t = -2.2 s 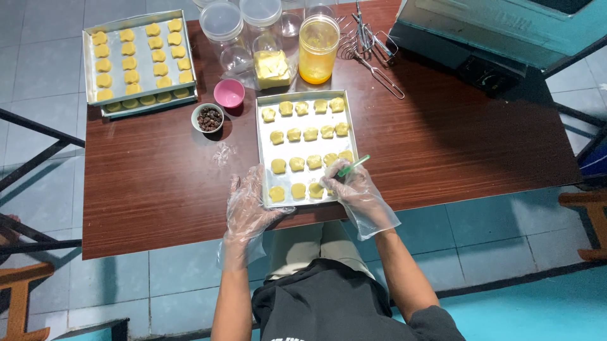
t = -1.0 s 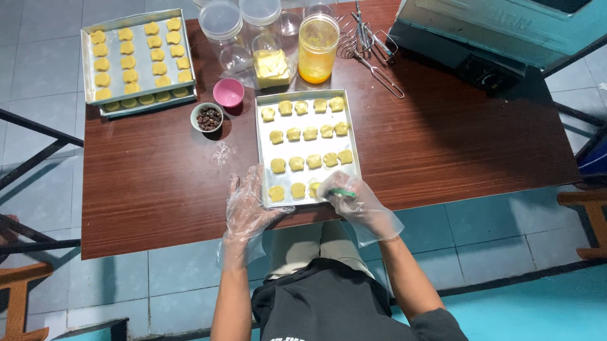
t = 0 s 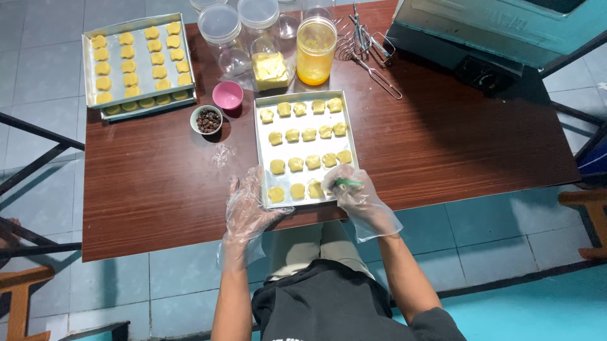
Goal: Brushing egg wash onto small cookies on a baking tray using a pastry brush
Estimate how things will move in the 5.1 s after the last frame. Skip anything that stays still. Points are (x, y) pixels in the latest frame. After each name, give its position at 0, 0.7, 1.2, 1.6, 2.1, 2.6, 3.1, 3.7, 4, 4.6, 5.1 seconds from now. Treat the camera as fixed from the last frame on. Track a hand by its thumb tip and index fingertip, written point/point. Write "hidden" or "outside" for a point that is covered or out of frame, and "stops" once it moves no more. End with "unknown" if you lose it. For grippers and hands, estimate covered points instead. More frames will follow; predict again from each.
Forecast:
right hand: (347, 171)/(344, 178) (327, 182)/(329, 179) (335, 175)/(342, 176) (337, 171)/(345, 173) (345, 169)/(354, 171) (328, 184)/(327, 186) (323, 188)/(322, 183) (329, 193)/(327, 195) (322, 188)/(329, 184) (333, 195)/(330, 199) (324, 184)/(326, 183)

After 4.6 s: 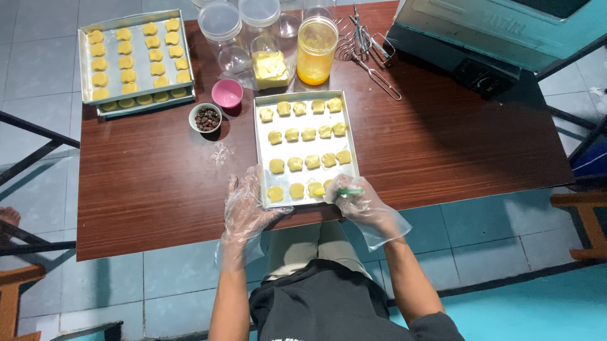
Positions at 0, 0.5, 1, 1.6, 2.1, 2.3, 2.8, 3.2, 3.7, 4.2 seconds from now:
green-handled pastry brush: (341, 191) (338, 179) (339, 180) (343, 181) (340, 180) (341, 175) (337, 173) (340, 174) (341, 174) (345, 176)
right hand: (333, 194)/(330, 198) (323, 183)/(325, 182) (337, 171)/(344, 173) (327, 182)/(330, 184) (325, 182)/(329, 184) (327, 180)/(328, 180) (327, 170)/(334, 170) (319, 180)/(325, 176) (325, 179)/(328, 176) (342, 168)/(349, 169)

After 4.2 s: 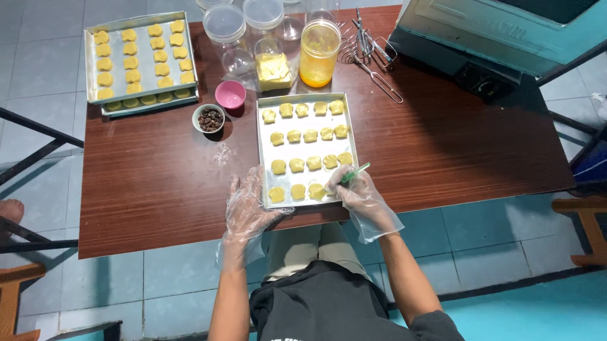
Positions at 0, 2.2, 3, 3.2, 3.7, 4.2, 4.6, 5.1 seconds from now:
green-handled pastry brush: (346, 178) (341, 175) (342, 200) (337, 204) (334, 195) (342, 173) (340, 201) (343, 200)
left hand: (289, 211)/(264, 170) (292, 211)/(263, 167) (292, 213)/(262, 166) (291, 213)/(263, 167) (291, 215)/(263, 168) (267, 182)/(260, 164) (263, 177)/(259, 165) (263, 179)/(260, 163)
right hand: (343, 170)/(350, 171) (318, 185)/(326, 179) (331, 197)/(328, 201) (327, 201)/(327, 206) (322, 198)/(321, 195) (323, 180)/(325, 176) (330, 202)/(325, 201) (325, 207)/(324, 203)

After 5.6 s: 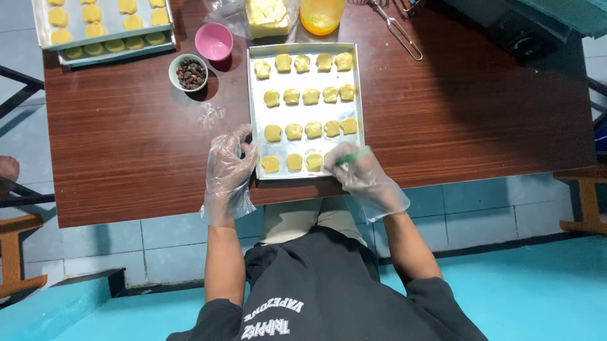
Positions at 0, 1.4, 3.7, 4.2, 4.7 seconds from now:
right hand: (321, 172)/(323, 171) (327, 159)/(329, 162) (330, 144)/(336, 148) (319, 159)/(326, 151) (343, 151)/(351, 155)

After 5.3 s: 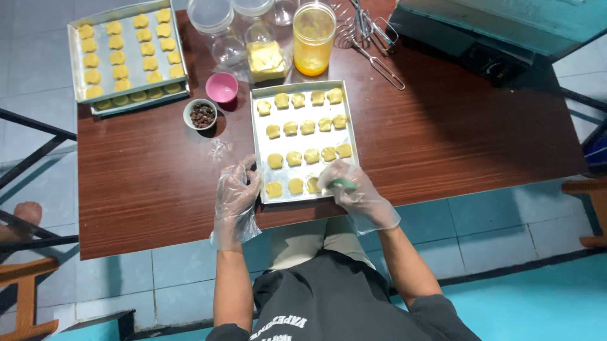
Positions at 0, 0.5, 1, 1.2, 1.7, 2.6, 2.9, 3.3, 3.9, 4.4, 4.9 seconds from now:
green-handled pastry brush: (337, 183) (335, 171) (329, 195) (337, 198) (354, 142) (315, 23) stops
right hand: (328, 184)/(325, 183) (324, 184)/(330, 175) (324, 192)/(322, 197) (326, 198)/(323, 205) (342, 151)/(343, 144) (318, 34)/(323, 37) (313, 36)/(320, 41) (307, 33)/(316, 42) (311, 8)/(322, 20) (315, 3)/(322, 5) (312, 9)/(325, 17)

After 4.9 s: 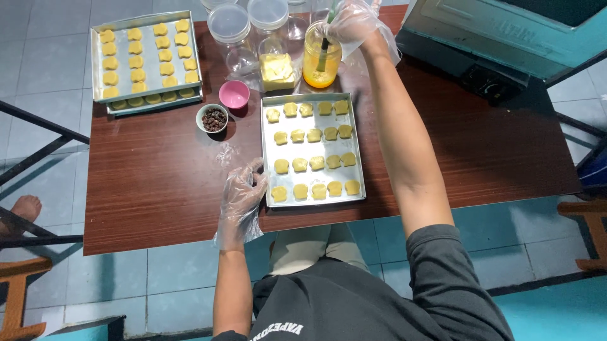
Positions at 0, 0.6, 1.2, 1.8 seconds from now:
green-handled pastry brush: (326, 38) (373, 86) (368, 168) (362, 181)
right hand: (322, 24)/(334, 31) (369, 78)/(360, 80) (350, 167)/(355, 167) (342, 177)/(355, 175)

